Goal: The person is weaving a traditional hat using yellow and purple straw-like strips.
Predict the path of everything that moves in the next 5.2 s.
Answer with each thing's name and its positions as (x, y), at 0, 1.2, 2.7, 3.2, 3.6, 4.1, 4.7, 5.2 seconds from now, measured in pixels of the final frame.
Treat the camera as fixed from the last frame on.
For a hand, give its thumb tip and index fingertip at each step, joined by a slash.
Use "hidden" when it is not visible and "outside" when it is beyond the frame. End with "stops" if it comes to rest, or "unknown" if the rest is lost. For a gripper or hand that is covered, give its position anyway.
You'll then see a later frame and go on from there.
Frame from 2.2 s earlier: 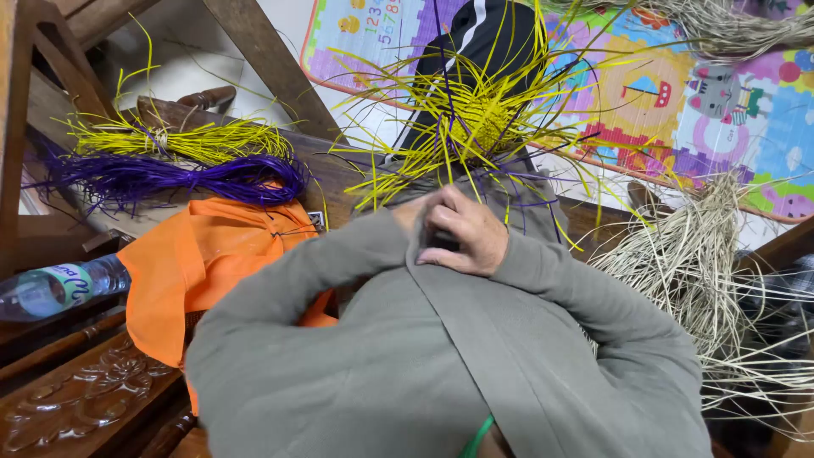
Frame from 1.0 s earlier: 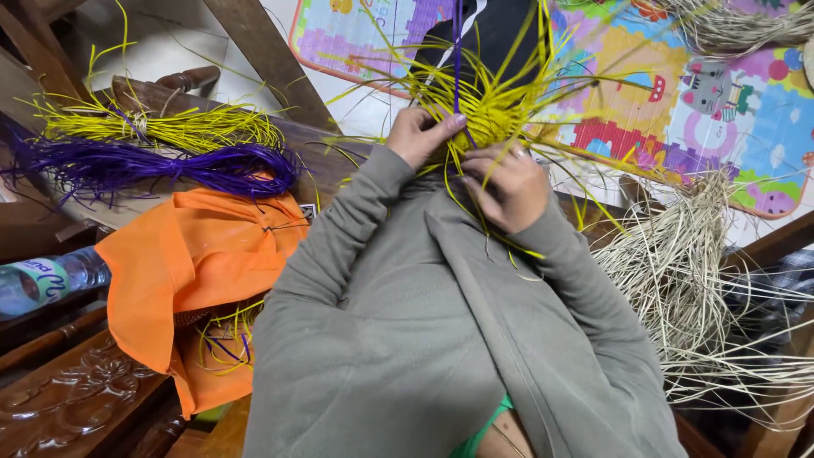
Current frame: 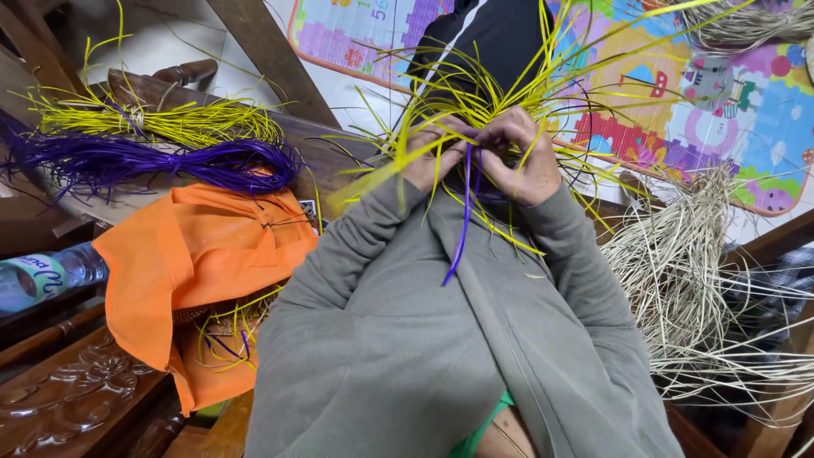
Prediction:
partly woven yellow and purple straw hat: (483, 125) (499, 134) (474, 127) (479, 125) stops
left hand: (466, 145)/(470, 135) (473, 138)/(459, 135) (446, 142)/(444, 136) (454, 134)/(454, 129) (450, 138)/(451, 132) (456, 141)/(458, 136) (459, 144)/(458, 134) (454, 144)/(451, 137)
right hand: (483, 151)/(481, 138) (526, 143)/(525, 137) (466, 143)/(460, 126) (465, 148)/(469, 138) (460, 169)/(458, 156) (467, 158)/(470, 154) (468, 155)/(473, 152) (470, 131)/(462, 127)

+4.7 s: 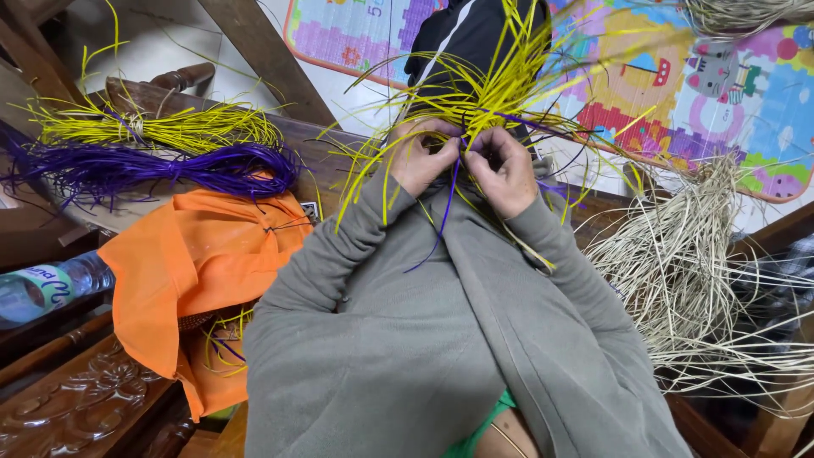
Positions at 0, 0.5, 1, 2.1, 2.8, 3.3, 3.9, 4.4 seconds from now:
left hand: (459, 143)/(458, 133) (454, 143)/(451, 136) (454, 140)/(449, 135) (456, 137)/(450, 134) (457, 136)/(454, 136) (462, 139)/(462, 138) (468, 150)/(465, 149) (465, 147)/(461, 147)
right hand: (468, 154)/(473, 150) (469, 130)/(461, 126) (474, 131)/(472, 114) (476, 179)/(467, 157) (500, 158)/(485, 149) (481, 165)/(490, 160) (469, 108)/(466, 99) (481, 142)/(480, 133)

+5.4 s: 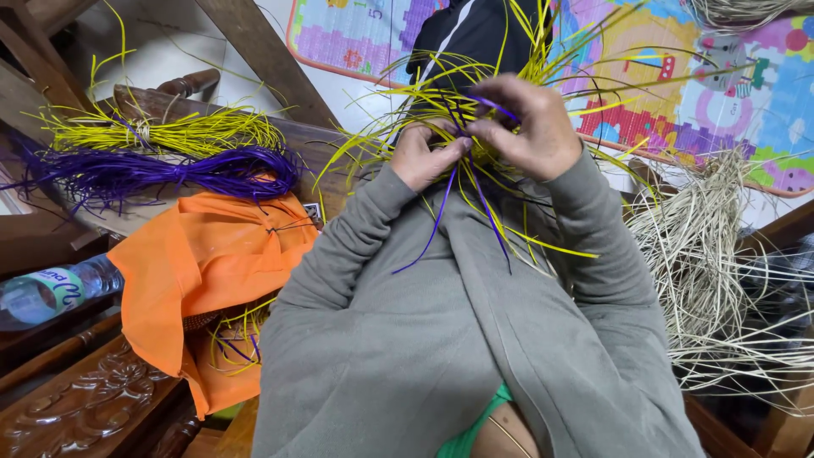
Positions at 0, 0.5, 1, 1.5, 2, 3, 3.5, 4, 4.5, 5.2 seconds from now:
right hand: (480, 123)/(482, 82) (476, 158)/(476, 150) (482, 134)/(478, 122) (477, 133)/(477, 121) (483, 169)/(475, 161) (483, 144)/(474, 127) (482, 168)/(491, 151) (471, 189)/(473, 178) (482, 152)/(485, 140) (477, 156)/(476, 138)

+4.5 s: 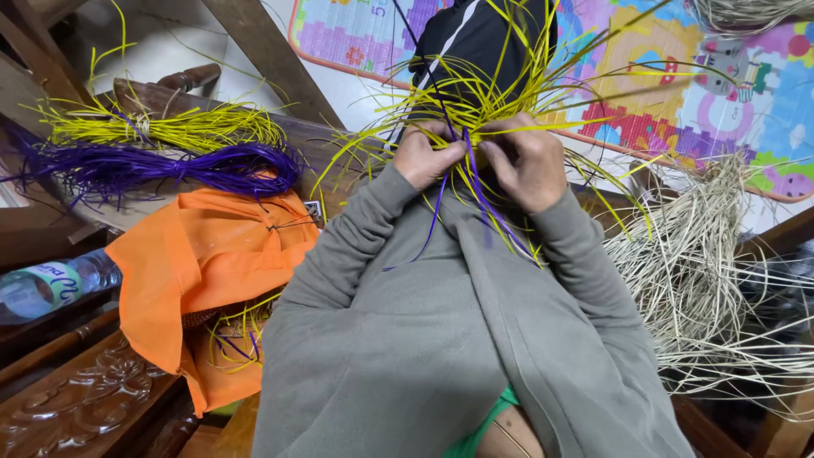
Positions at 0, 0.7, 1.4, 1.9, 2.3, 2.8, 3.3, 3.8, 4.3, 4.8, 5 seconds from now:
left hand: (464, 148)/(459, 146) (466, 147)/(460, 143) (459, 143)/(447, 143) (441, 139)/(442, 150) (444, 148)/(442, 155) (403, 150)/(421, 141) (397, 154)/(398, 142) (438, 148)/(441, 147) (448, 155)/(449, 155) (457, 152)/(456, 150) (458, 148)/(459, 146)
right hand: (484, 148)/(486, 136) (478, 152)/(477, 134) (502, 135)/(511, 129) (427, 193)/(414, 171) (451, 207)/(438, 183) (483, 179)/(482, 148) (484, 179)/(484, 152) (483, 181)/(485, 152) (479, 180)/(484, 154) (587, 94)/(583, 84) (488, 168)/(494, 140)

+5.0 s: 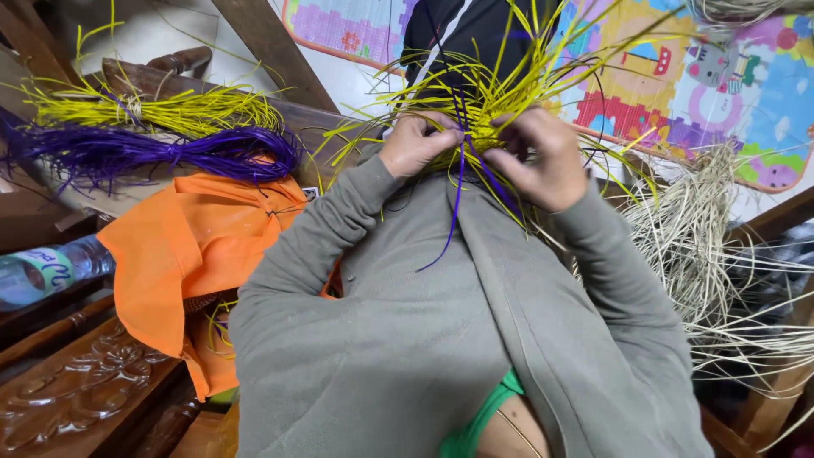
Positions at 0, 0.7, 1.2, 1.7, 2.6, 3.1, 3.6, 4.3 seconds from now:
right hand: (490, 155)/(497, 126) (476, 158)/(472, 140) (480, 129)/(480, 119) (484, 137)/(486, 127) (480, 132)/(486, 123) (486, 130)/(490, 123) (483, 129)/(489, 123) (482, 170)/(479, 157)

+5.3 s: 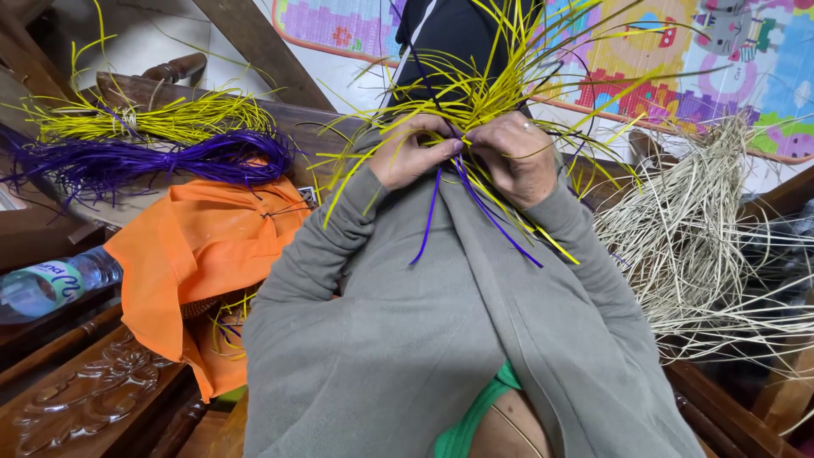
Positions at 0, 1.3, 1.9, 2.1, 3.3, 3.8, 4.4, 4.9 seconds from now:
partly woven yellow and purple straw hat: (481, 120) (466, 111) (473, 114) (473, 115) (477, 122) (469, 117) (468, 121) (468, 125)
left hand: (459, 148)/(454, 140) (446, 119)/(442, 122) (456, 134)/(454, 127) (453, 133)/(454, 127) (468, 147)/(456, 124) (438, 122)/(440, 119) (441, 124)/(442, 122) (443, 127)/(444, 123)
right hand: (476, 150)/(475, 139) (458, 142)/(461, 122) (464, 143)/(468, 128) (460, 141)/(475, 131) (383, 193)/(377, 184) (471, 149)/(473, 127) (472, 128)/(476, 113) (477, 118)/(487, 111)

